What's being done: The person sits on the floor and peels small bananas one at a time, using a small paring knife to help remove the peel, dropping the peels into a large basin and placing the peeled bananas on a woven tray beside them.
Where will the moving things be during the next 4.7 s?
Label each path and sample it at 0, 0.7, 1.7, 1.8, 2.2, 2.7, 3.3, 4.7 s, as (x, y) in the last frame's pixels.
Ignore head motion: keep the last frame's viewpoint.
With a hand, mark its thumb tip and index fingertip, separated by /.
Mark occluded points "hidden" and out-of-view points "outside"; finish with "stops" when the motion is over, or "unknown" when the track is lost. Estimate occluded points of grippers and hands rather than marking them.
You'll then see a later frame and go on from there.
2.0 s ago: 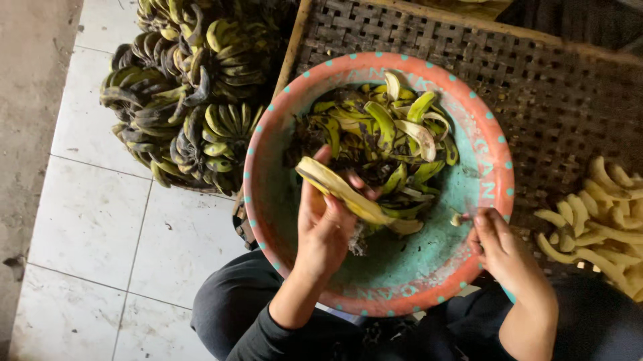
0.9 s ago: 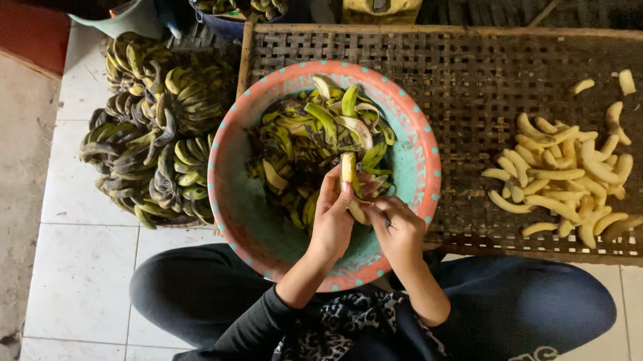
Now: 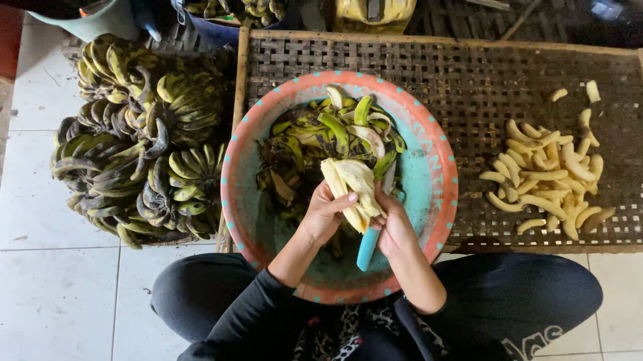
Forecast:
paring knife with blue handle: (373, 231) (406, 183) (455, 194) (466, 200) (558, 186) (539, 184) (545, 186) (413, 206)
small banana 1: (352, 191) (350, 191) (417, 197) (427, 207) (529, 171) (521, 165) (486, 177) (486, 177)
small banana 2: hidden hidden hidden hidden hidden hidden (330, 199) (389, 192)
banana peel with pale inside: hidden (430, 125) (432, 126) (432, 126) (432, 126) (374, 126) (347, 139) (347, 139)
left hand: (353, 196)/(354, 178) (357, 188)/(352, 181) (402, 181)/(407, 194) (388, 174)/(402, 184) (389, 142)/(362, 120) (359, 132)/(345, 127) (327, 211)/(308, 187) (384, 205)/(386, 181)
right hand: (380, 183)/(370, 191) (385, 175)/(393, 161) (416, 206)/(422, 190) (427, 213)/(434, 197) (523, 175)/(531, 164) (516, 168)/(526, 159) (531, 168)/(540, 159) (411, 210)/(416, 185)

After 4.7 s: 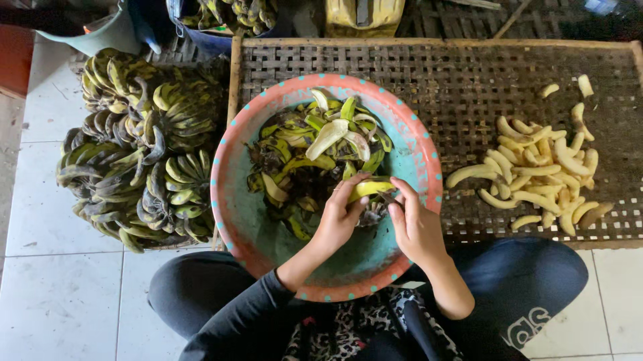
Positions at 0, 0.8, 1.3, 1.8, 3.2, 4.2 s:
paring knife with blue handle: (394, 201) (361, 200) (368, 164) (356, 183) (372, 165) (366, 180)
small banana 2: (370, 188) (327, 197) (259, 162) (317, 172) (347, 157) (466, 186)
left hand: (366, 201)/(367, 177) (338, 197)/(349, 179) (250, 158)/(262, 141) (298, 166)/(312, 156) (341, 171)/(341, 153) (350, 187)/(338, 182)
right hand: (392, 204)/(396, 180) (367, 202)/(361, 201) (359, 166)/(366, 149) (341, 167)/(344, 182) (351, 176)/(356, 170) (366, 194)/(376, 185)

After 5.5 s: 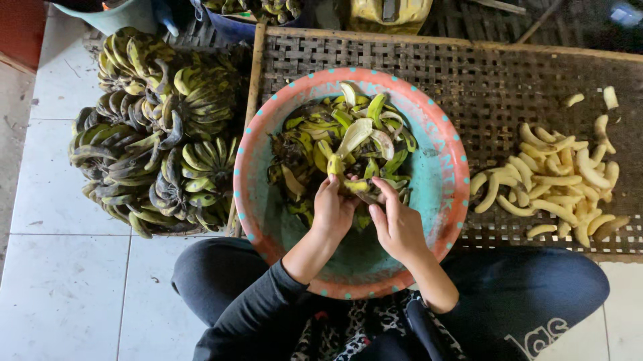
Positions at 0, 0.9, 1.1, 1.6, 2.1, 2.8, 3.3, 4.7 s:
paring knife with blue handle: (374, 199) hidden hidden (396, 175) (413, 182) (398, 155) (377, 174) (407, 132)
small banana 3: (347, 180) (354, 180) (349, 186) (363, 183) (365, 190) (329, 165) (344, 170) (328, 175)
left hand: (332, 174)/(343, 169) (341, 169)/(355, 168) (342, 173)/(352, 179) (370, 188)/(365, 173) (363, 187)/(374, 177) (321, 157)/(327, 158) (333, 162)/(344, 160) (327, 161)/(325, 152)
right hand: (371, 205)/(377, 179) (355, 209)/(359, 201) (402, 166)/(406, 160) (369, 181)/(372, 165) (378, 180)/(382, 173) (371, 163)/(376, 152) (362, 159)/(361, 162) (384, 139)/(391, 139)

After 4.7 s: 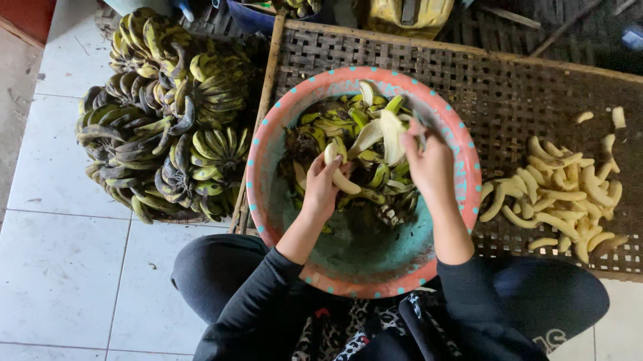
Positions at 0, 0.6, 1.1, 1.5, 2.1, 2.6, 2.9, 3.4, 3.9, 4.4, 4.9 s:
paring knife with blue handle: (421, 135) (540, 200) (419, 191) (412, 188) (433, 199) (455, 189) (430, 175) (405, 188) (381, 199) (378, 204) (429, 169)
small banana 3: (338, 172) (520, 171) (499, 165) stops
small banana 4: hidden hidden (384, 182) (375, 175) (381, 179) (383, 182) (383, 184) (341, 178) (346, 181) (345, 178) (356, 185)
dark banana bunch stem: hidden hidden (407, 194) (400, 167) (408, 168) (413, 161) (410, 163) (397, 196) hidden hidden hidden
left hand: (337, 158)/(336, 150) (362, 198)/(367, 185) (383, 191)/(375, 175) (383, 182)/(368, 169) (387, 189)/(385, 174) (384, 190)/(382, 170) (387, 191)/(379, 165) (336, 154)/(338, 157) (340, 160)/(344, 166) (344, 163)/(338, 150) (367, 173)/(368, 154)
right hand: (398, 141)/(404, 141) (518, 178)/(526, 172) (400, 202)/(407, 171) (388, 183)/(398, 157) (421, 175)/(418, 163) (421, 177)/(434, 156) (425, 177)/(430, 158) (402, 202)/(420, 171) (377, 205)/(379, 183) (371, 210)/(377, 197) (424, 176)/(427, 162)

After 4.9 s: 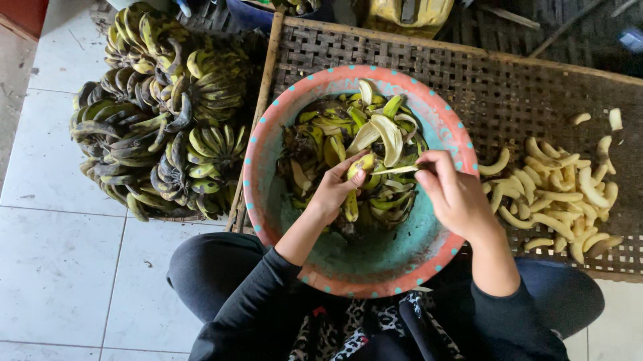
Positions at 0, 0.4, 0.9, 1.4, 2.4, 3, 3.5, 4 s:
paring knife with blue handle: (427, 168) (423, 178) (427, 187) (431, 196) (401, 185) (401, 207) (373, 199) (407, 203)
small banana 4: (354, 185) (361, 197) (361, 207) (351, 178) (374, 179) (372, 184) (340, 179) (366, 183)
left hand: (364, 172)/(366, 153) (376, 189)/(382, 181) (371, 196)/(390, 192) (340, 156)/(358, 146) (381, 187)/(373, 172) (371, 177)/(370, 160) (339, 165)/(330, 159) (361, 176)/(347, 143)
right hand: (422, 175)/(425, 162) (397, 179)/(410, 146) (390, 184)/(392, 173) (393, 183)/(397, 179) (387, 172)/(391, 168) (395, 168)/(394, 179) (358, 190)/(362, 184) (402, 171)/(396, 172)

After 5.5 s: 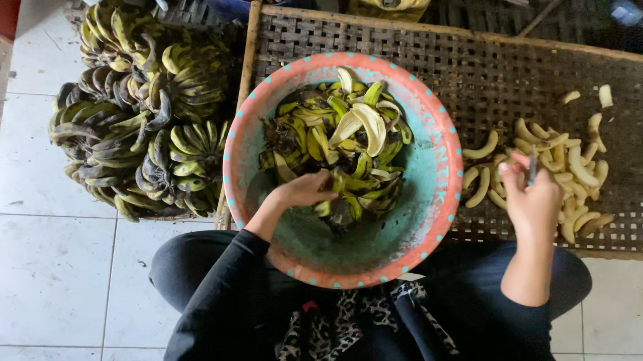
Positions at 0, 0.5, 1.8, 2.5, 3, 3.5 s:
paring knife with blue handle: (532, 170) (380, 195) (384, 192) (396, 204) (362, 201) (354, 204)
small banana 5: (335, 187) (338, 173) (349, 197) (351, 182) (333, 170) (328, 173)
left hand: (338, 199)/(334, 185) (340, 160)/(349, 157) (361, 187)/(373, 184) (362, 187)/(361, 168) (309, 154)/(317, 156) (306, 157)/(311, 156)
right hand: (502, 168)/(515, 160) (374, 199)/(378, 175) (382, 193)/(385, 175) (394, 176)/(380, 184) (360, 208)/(360, 180) (357, 209)/(351, 186)

